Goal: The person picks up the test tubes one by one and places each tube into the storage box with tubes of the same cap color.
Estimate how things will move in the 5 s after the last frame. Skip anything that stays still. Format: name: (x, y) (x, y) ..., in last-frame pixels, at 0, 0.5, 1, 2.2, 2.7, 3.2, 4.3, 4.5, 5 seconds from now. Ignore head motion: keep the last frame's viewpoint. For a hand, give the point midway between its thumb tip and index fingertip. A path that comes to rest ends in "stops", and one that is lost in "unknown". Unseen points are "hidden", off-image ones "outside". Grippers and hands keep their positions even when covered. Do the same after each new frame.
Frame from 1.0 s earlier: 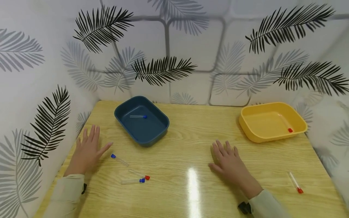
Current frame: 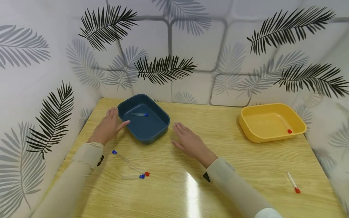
dark blue storage box: (143, 118) (143, 118) (144, 118) (154, 120) (159, 121) (164, 122) (170, 124) stops
left hand: (128, 115) (129, 113) (128, 113) (139, 111) (145, 111) (151, 111) unknown
right hand: (174, 132) (166, 130) (166, 130) (173, 136) (177, 140) (179, 143) (182, 149) (182, 150) (182, 152)

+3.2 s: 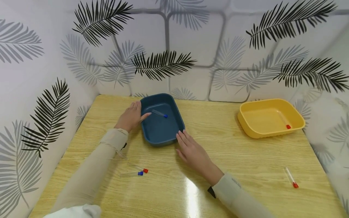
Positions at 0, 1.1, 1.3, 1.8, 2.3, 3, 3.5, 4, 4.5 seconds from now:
dark blue storage box: (162, 119) (168, 121) (169, 121) stops
right hand: (178, 140) (180, 146) (180, 147) (180, 149) (180, 151) (180, 152) (181, 151) (216, 134) (263, 123)

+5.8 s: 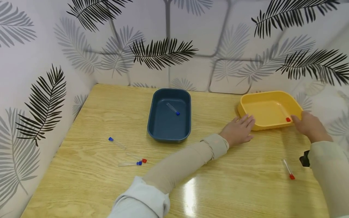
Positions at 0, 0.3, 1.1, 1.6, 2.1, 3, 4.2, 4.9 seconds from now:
yellow storage box: (270, 110) (270, 110) (265, 110) (261, 112) (252, 114) (242, 116) (232, 117) (227, 117)
left hand: (248, 127) (248, 127) (248, 130) (248, 134) (247, 140) (245, 144) (242, 149) unknown
right hand: (288, 114) (286, 116) (280, 112) (273, 111) (262, 107) (248, 101) (233, 100) (226, 99)

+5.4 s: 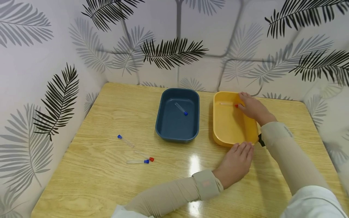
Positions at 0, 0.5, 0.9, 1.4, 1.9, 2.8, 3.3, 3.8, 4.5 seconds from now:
red-capped test tube: (301, 174) (301, 174) (301, 174) (301, 174) (301, 174) (304, 173) (298, 170) (292, 157) (267, 126)
left hand: (246, 150) (244, 151) (243, 144) (222, 123) (216, 123) unknown
right hand: (234, 100) (233, 100) (238, 96) (275, 107) (291, 143) (290, 163) (287, 161) (280, 149) (259, 121)

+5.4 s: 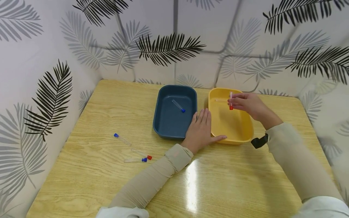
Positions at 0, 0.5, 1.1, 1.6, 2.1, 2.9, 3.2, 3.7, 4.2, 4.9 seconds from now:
red-capped test tube: (231, 101) (217, 103) (213, 107) stops
right hand: (227, 99) (213, 101) (209, 104) (209, 105) (209, 105) (225, 103) (231, 105) (243, 108) (245, 112) (240, 119)

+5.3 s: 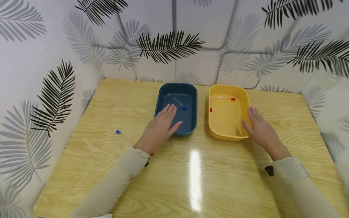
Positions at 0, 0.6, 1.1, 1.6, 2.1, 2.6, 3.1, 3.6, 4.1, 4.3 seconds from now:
red-capped test tube: (144, 151) (144, 151) (144, 151) (144, 150) (144, 151) (145, 148) (145, 142) (153, 135) (170, 124) (182, 119)
blue-capped test tube: (137, 156) (137, 156) (137, 156) (137, 156) (136, 164) stops
left hand: (179, 116) (142, 127) (142, 142) (142, 147) (144, 148) (143, 147) (144, 142) (153, 137) (170, 127) (181, 122)
right hand: (241, 115) (242, 115) (241, 121) (241, 123) unknown

